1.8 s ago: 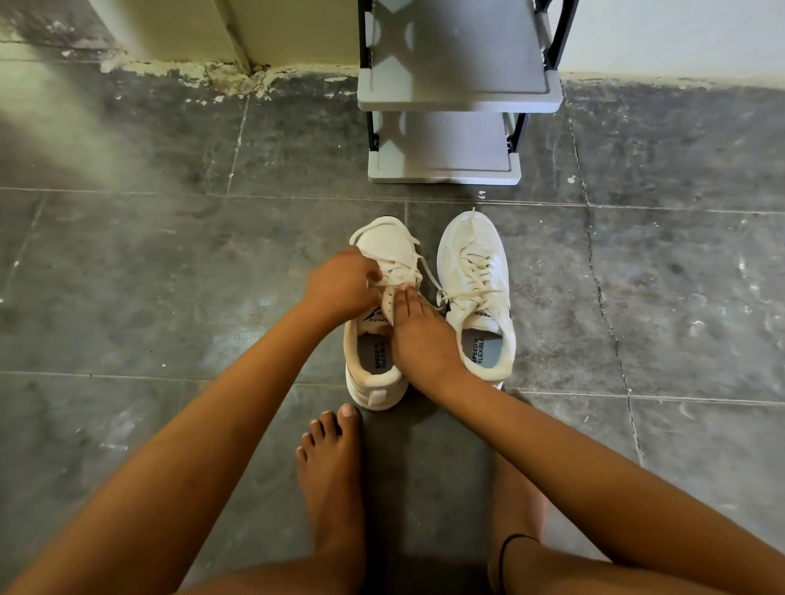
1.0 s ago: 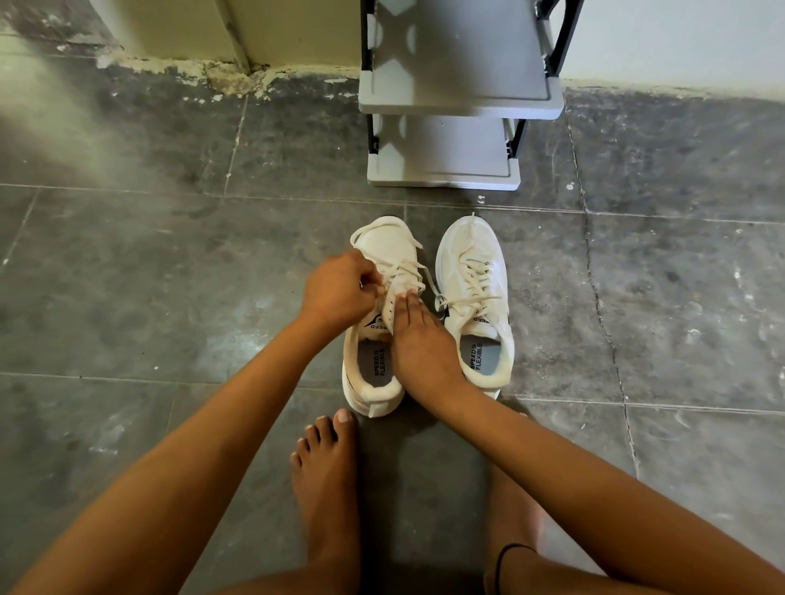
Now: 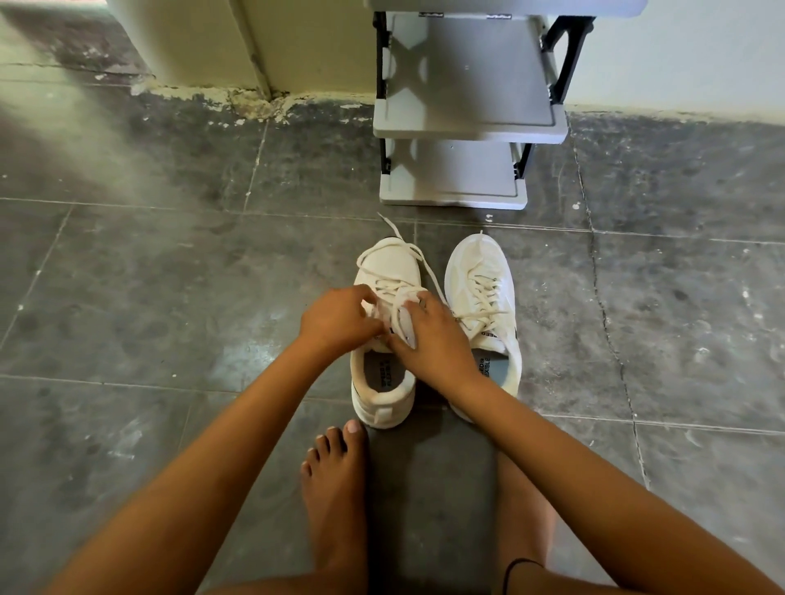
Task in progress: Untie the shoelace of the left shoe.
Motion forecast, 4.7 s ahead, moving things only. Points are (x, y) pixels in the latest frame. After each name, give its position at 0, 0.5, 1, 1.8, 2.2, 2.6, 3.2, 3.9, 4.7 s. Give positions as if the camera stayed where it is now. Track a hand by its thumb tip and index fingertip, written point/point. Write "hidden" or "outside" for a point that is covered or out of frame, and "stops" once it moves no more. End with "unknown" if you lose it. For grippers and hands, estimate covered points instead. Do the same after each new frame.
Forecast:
left hand: (383, 321)/(373, 297) (361, 309)/(369, 296) (367, 313)/(364, 307) (366, 306)/(356, 306) (363, 310)/(357, 305) (363, 308)/(358, 305) (355, 301)/(359, 288) (377, 304)/(368, 301) (373, 310)/(362, 302)
right hand: (386, 331)/(405, 298) (401, 316)/(393, 303) (406, 303)/(404, 296) (405, 311)/(401, 300) (390, 298)/(395, 289) (399, 288)/(397, 284) (396, 302)/(393, 281) (388, 290)/(389, 275) (386, 307)/(390, 285)

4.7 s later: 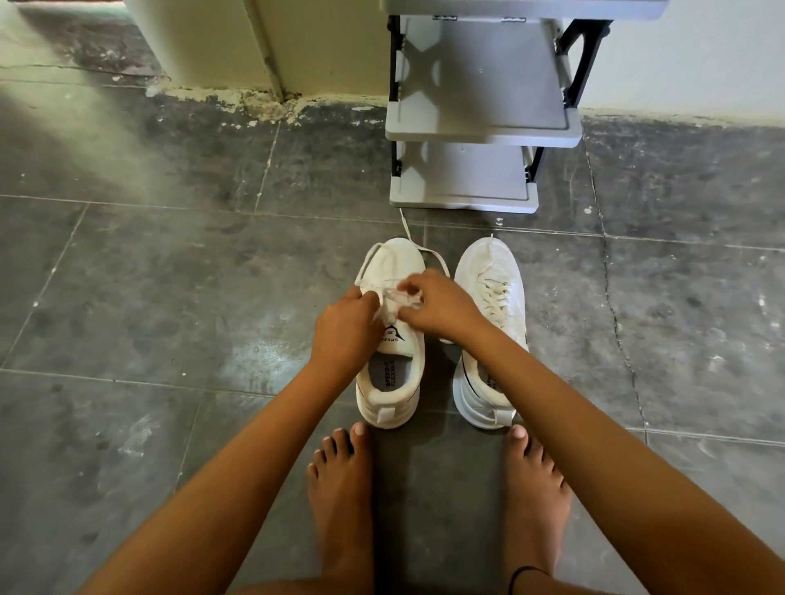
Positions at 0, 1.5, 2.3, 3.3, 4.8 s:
left hand: (381, 312)/(370, 304) (397, 327)/(380, 312) (388, 320)/(378, 306) (396, 331)/(382, 304) (392, 332)/(364, 323)
right hand: (395, 310)/(398, 288) (402, 295)/(404, 286) (401, 279)/(441, 239) (402, 299)/(404, 282) (404, 287)/(405, 280)

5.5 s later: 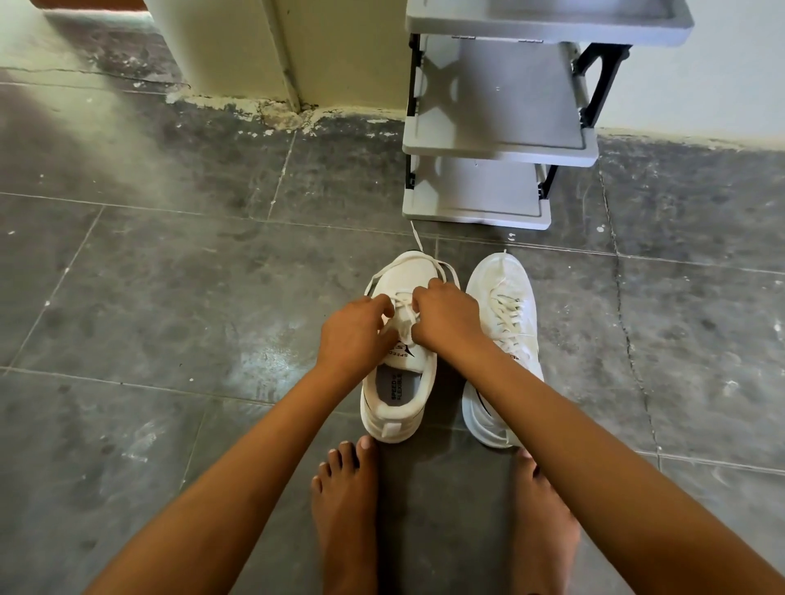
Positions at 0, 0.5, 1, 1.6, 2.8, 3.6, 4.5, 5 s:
white shoelace: (404, 301) (399, 278) (399, 296) (411, 291) (403, 290) (405, 294) (399, 287) (407, 297)
left hand: (395, 318)/(388, 307) (392, 320)/(385, 316) (389, 325)/(386, 320) (398, 324)/(390, 324) (402, 327)/(396, 323) (404, 325)/(396, 322) (406, 326)/(396, 325) (372, 320)/(373, 310)
right hand: (410, 319)/(415, 295) (402, 255)/(399, 254) (413, 308)/(409, 287) (412, 256)/(413, 253) (410, 294)/(411, 289) (422, 303)/(416, 297) (410, 289)/(410, 276) (426, 318)/(434, 285)

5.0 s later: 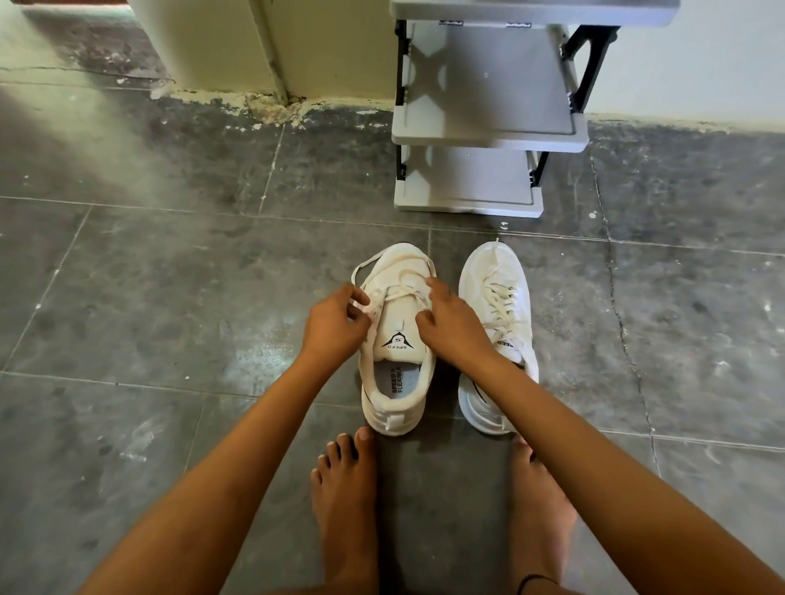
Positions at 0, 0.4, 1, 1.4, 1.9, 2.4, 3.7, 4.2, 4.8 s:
white shoelace: (400, 288) (405, 287) (405, 285) (411, 284) (416, 287) (404, 283) (408, 280) (407, 252) (418, 288)
left hand: (366, 312)/(367, 302) (387, 311)/(387, 295) (381, 294)/(383, 301) (409, 289)/(407, 284) (416, 294)/(411, 298) (380, 295)/(384, 301) (382, 301)/(386, 299) (412, 244)/(410, 249) (396, 285)/(394, 286)
right hand: (419, 309)/(426, 275) (394, 351)/(419, 300) (400, 349)/(423, 300) (399, 347)/(420, 300) (401, 348)/(419, 300) (401, 349)/(418, 300) (404, 352)/(416, 301) stops

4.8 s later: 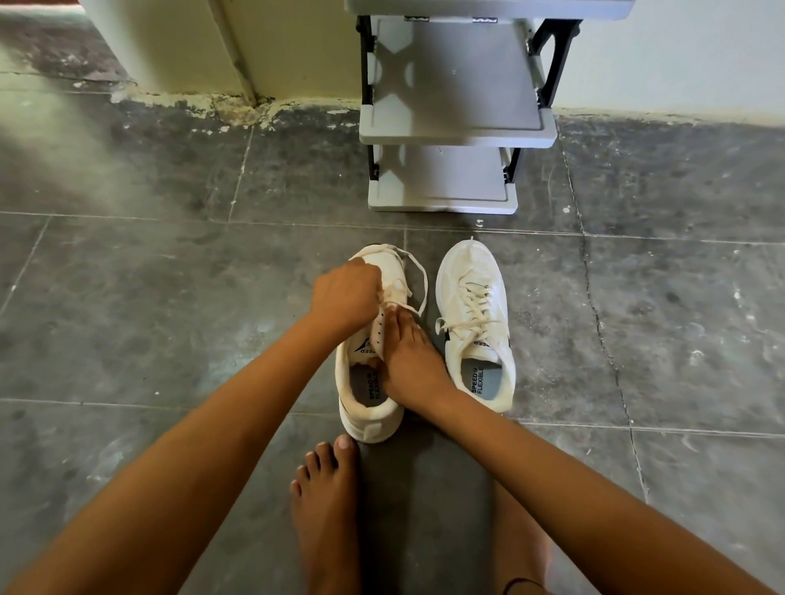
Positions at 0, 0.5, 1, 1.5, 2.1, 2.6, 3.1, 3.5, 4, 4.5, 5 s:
white shoelace: (392, 291) (387, 290) (383, 296) (407, 255) (386, 276) (389, 288) (385, 283) (385, 282) (394, 285) (386, 278) (385, 272)
left hand: (370, 288)/(369, 289) (357, 293)/(357, 297) (355, 304)/(362, 298) (433, 228)/(419, 242) (354, 293)/(364, 287) (381, 301)/(384, 303) (366, 287)/(361, 294) (370, 290)/(376, 278) (399, 294)/(390, 301) (359, 290)/(358, 292) (380, 280)/(374, 269)

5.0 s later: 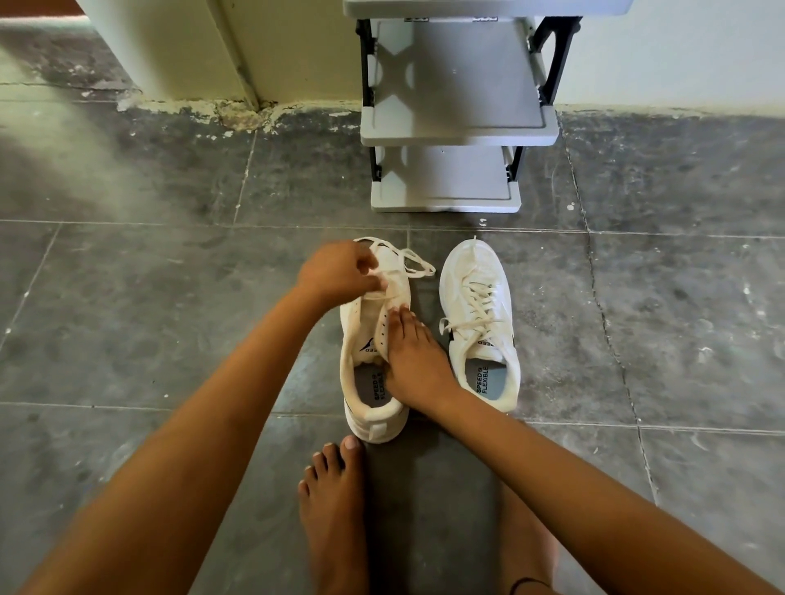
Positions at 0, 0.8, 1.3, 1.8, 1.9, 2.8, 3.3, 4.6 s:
white shoelace: (388, 274) (390, 280) (388, 286) (390, 290) (392, 285) (388, 296) (413, 288) (389, 257)
left hand: (383, 281)/(376, 271) (371, 285)/(373, 277) (385, 287)/(373, 289) (364, 293)/(364, 299) (366, 291)/(361, 299) (371, 294)/(367, 291) (415, 290)/(406, 305) (357, 327)/(356, 330)
right hand: (387, 362)/(394, 302) (385, 358)/(393, 302) (385, 357)/(397, 302) (389, 359)/(397, 300) (388, 358)/(399, 301) (385, 360)/(395, 302) (377, 360)/(394, 303) (397, 253)/(393, 261)

